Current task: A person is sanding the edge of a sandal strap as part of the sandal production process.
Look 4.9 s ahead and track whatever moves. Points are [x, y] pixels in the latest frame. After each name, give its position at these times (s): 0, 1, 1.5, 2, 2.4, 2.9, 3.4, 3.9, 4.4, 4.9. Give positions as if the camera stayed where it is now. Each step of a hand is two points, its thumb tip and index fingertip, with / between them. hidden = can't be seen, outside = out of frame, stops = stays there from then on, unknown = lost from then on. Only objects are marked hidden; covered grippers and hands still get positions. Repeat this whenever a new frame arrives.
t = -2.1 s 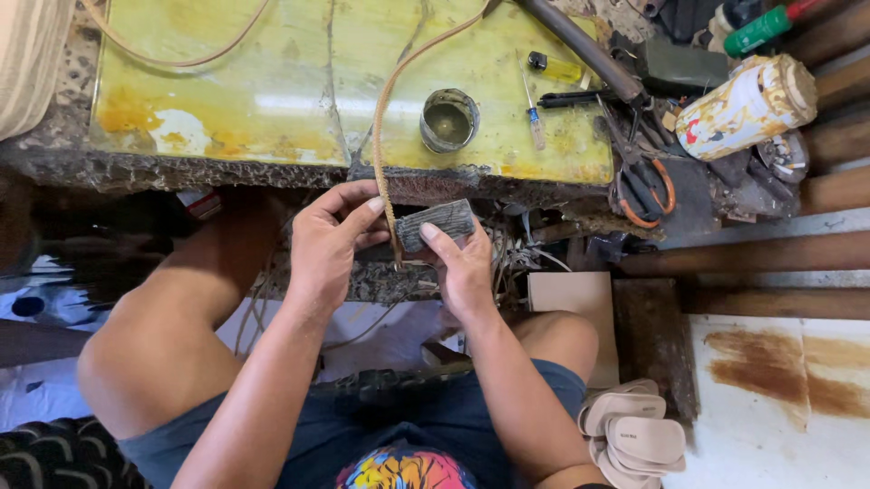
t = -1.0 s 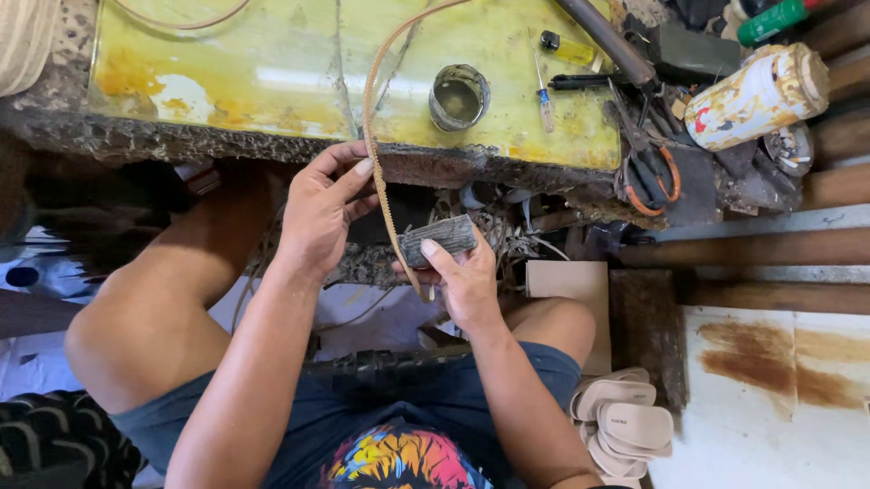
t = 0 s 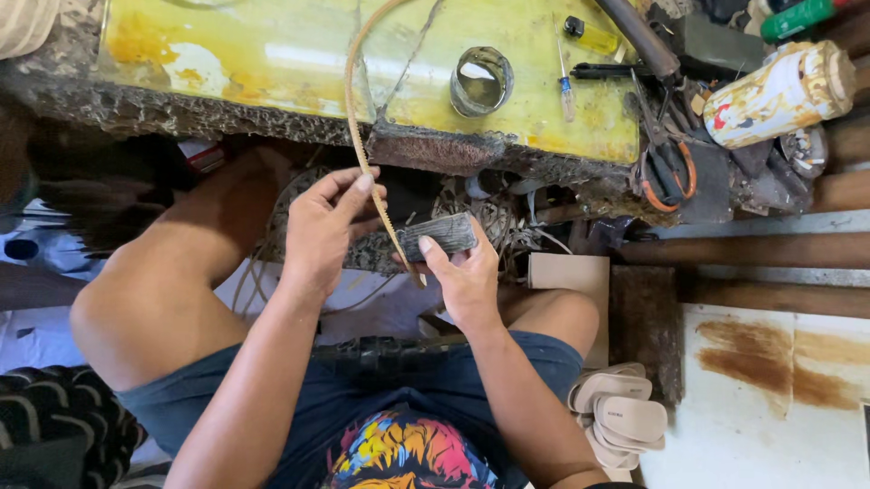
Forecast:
long tan serrated sandal strap: [352, 122] [334, 150] [334, 150] [328, 148] [321, 116] [328, 115] [340, 132] [337, 133] [345, 152] [347, 166]
flat grey rectangular block: [436, 238] [436, 240] [427, 252] [432, 251] [527, 153] [532, 40] [438, 218] [430, 215] [433, 244] [438, 273]
left hand: [372, 183]/[377, 178] [374, 214]/[381, 207] [373, 202]/[378, 193] [382, 235]/[376, 219] [386, 225]/[384, 217] [370, 219]/[369, 206] [377, 210]/[376, 206] [372, 209]/[371, 205] [363, 197]/[362, 192] [353, 183]/[353, 177]
right hand: [417, 238]/[427, 229] [424, 238]/[431, 232] [414, 254]/[422, 243] [420, 252]/[429, 243] [513, 155]/[523, 152] [513, 61]/[523, 49] [434, 220]/[435, 215] [425, 220]/[426, 214] [425, 248]/[426, 247] [429, 277]/[430, 275]

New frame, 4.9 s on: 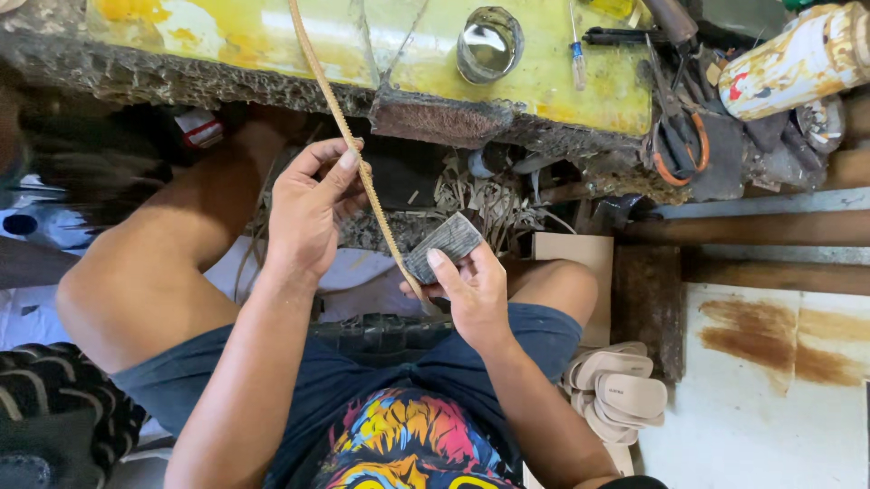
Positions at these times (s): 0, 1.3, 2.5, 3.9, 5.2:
long tan serrated sandal strap: [349, 136] [304, 169] [295, 158] [195, 117] [225, 124]
flat grey rectangular block: [443, 247] [437, 250] [443, 239] [466, 214] [511, 21]
left hand: [355, 154]/[355, 148] [378, 247]/[378, 239] [371, 222]/[386, 219] [393, 174]/[393, 157] [354, 214]/[354, 208]
right hand: [434, 251]/[435, 250] [426, 254]/[435, 249] [439, 242]/[445, 239] [459, 213]/[468, 203] [506, 32]/[516, 18]

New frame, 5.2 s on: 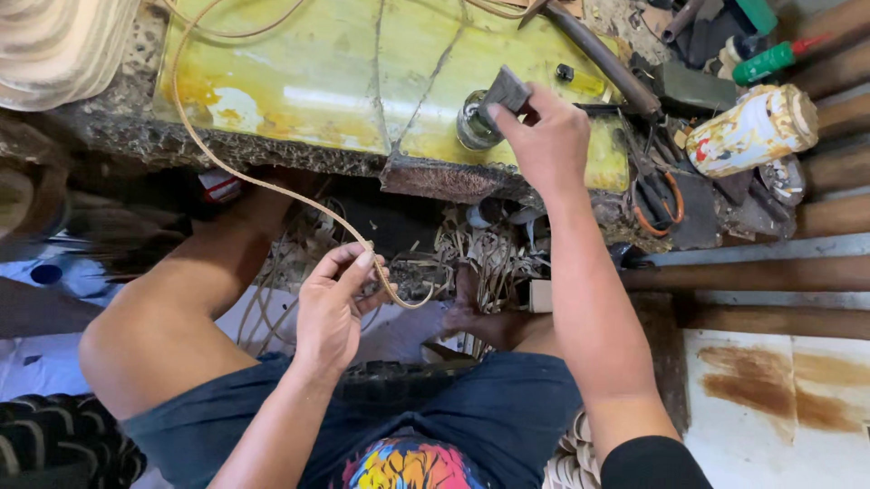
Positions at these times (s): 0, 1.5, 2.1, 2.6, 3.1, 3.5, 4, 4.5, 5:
long tan serrated sandal strap: [258, 182] [270, 190] [268, 187] [286, 192] [322, 204] [314, 216] [299, 226] [295, 238] [296, 236]
flat grey rectangular block: [503, 98] [431, 237] [411, 235] [432, 264] [444, 288] [445, 293] [446, 312] [448, 328] [430, 308]
left hand: [367, 260]/[367, 254] [364, 251]/[365, 250] [365, 253]/[366, 250] [358, 245]/[361, 244] [347, 236]/[349, 235] [388, 289]/[385, 280] [362, 279]/[361, 271] [394, 324]/[393, 318] [392, 323]/[396, 323]
right hand: [500, 106]/[507, 95] [425, 239]/[426, 236] [402, 239]/[408, 233] [426, 268]/[431, 264] [435, 290]/[438, 288] [446, 296]/[448, 293] [435, 319]/[440, 314] [440, 331]/[449, 327] [432, 309]/[436, 309]

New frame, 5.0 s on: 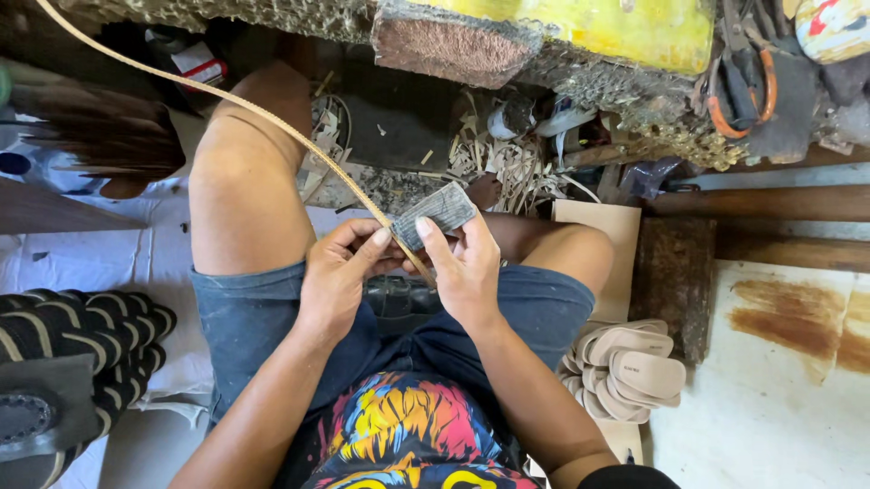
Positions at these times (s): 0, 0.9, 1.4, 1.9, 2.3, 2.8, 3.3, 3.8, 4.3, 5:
long tan serrated sandal strap: [265, 115] [289, 114] [283, 116] [235, 91] [262, 102] [267, 108] [301, 127] [304, 143] [298, 126] [288, 131]
flat grey rectangular block: [434, 216] [467, 250] [593, 39] outside [444, 221] [441, 227] [461, 269] [467, 287] [444, 254] [448, 257]
left hand: [388, 232]/[394, 233] [400, 239]/[402, 218] [394, 251]/[393, 235] [390, 247]/[390, 237] [391, 240]/[388, 219] [391, 243]/[387, 221] [380, 234]/[374, 211] [358, 224]/[353, 199] [386, 245]/[384, 223] [388, 245]/[384, 217]
right hand: [435, 218]/[441, 218] [454, 252]/[459, 256] [572, 46]/[577, 46] outside [440, 222]/[445, 214] [435, 228]/[439, 223] [452, 272]/[455, 271] [454, 290]/[460, 286] [444, 257]/[447, 255] [438, 260]/[451, 253]

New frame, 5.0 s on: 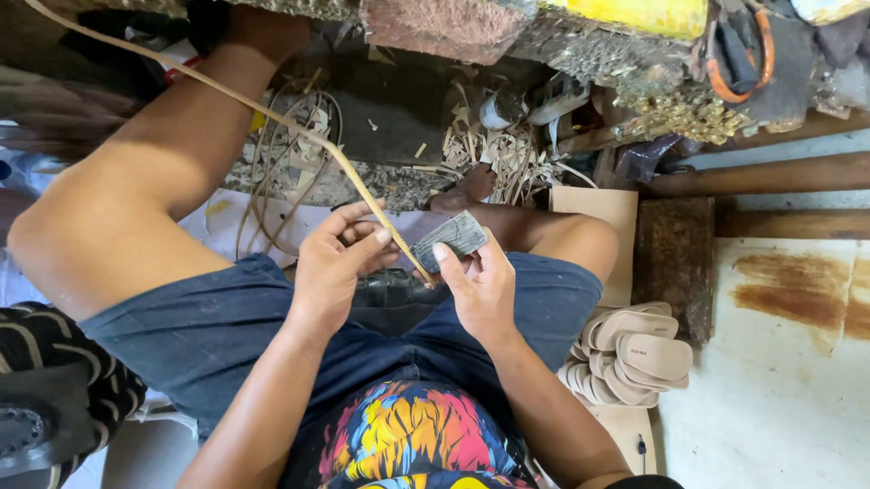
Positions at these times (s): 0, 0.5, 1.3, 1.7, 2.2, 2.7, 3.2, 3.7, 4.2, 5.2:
long tan serrated sandal strap: [279, 118] [267, 96] [210, 18] outside outside outside [261, 7] stops
flat grey rectangular block: [449, 242] [432, 198] outside outside [426, 62] [434, 81] [460, 127] [459, 122] [447, 112] [472, 185]
left hand: [386, 232]/[380, 205] [370, 204]/[364, 177] [358, 115]/[349, 81] [361, 70]/[350, 39] [362, 71]/[351, 40] [363, 75]/[351, 45] [357, 68]/[345, 34] [391, 114]/[380, 72] [385, 106]/[373, 57] [318, 86]/[295, 32]
right hand: [438, 245]/[451, 238] [430, 199]/[437, 194] outside outside [420, 63]/[421, 62] [424, 83]/[428, 85] [446, 131]/[453, 131] [454, 123]/[460, 124] [445, 114]/[451, 117] [449, 192]/[454, 191]

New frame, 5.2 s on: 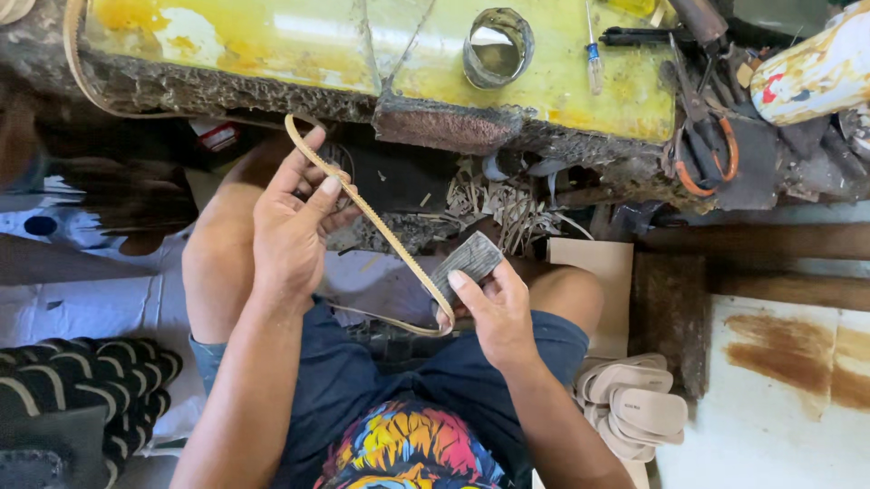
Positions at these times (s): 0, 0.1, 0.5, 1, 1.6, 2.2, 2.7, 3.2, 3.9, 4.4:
long tan serrated sandal strap: [290, 125] [286, 130] [266, 147] [293, 122] [279, 109] [277, 101] [276, 98] [267, 98] [258, 86] [257, 112]
flat grey rectangular block: [466, 265] [463, 258] [424, 235] [556, 56] [570, 51] [388, 188] [390, 207] [400, 231] [415, 259] [433, 239]
left hand: [335, 182]/[317, 136] [327, 185]/[310, 142] [361, 252]/[359, 225] [365, 228]/[355, 196] [338, 204]/[335, 194] [329, 191]/[324, 182] [323, 184]/[318, 176] [296, 153]/[292, 144] [260, 102]/[250, 93] [274, 156]/[291, 134]
right hand: [445, 271]/[450, 268] [451, 260]/[454, 264] [421, 230]/[439, 226] [541, 75]/[552, 69] [537, 59]/[541, 51] [386, 190]/[386, 187] [383, 209]/[386, 208] [392, 236]/[397, 234] [405, 266]/[408, 253] [425, 248]/[432, 230]

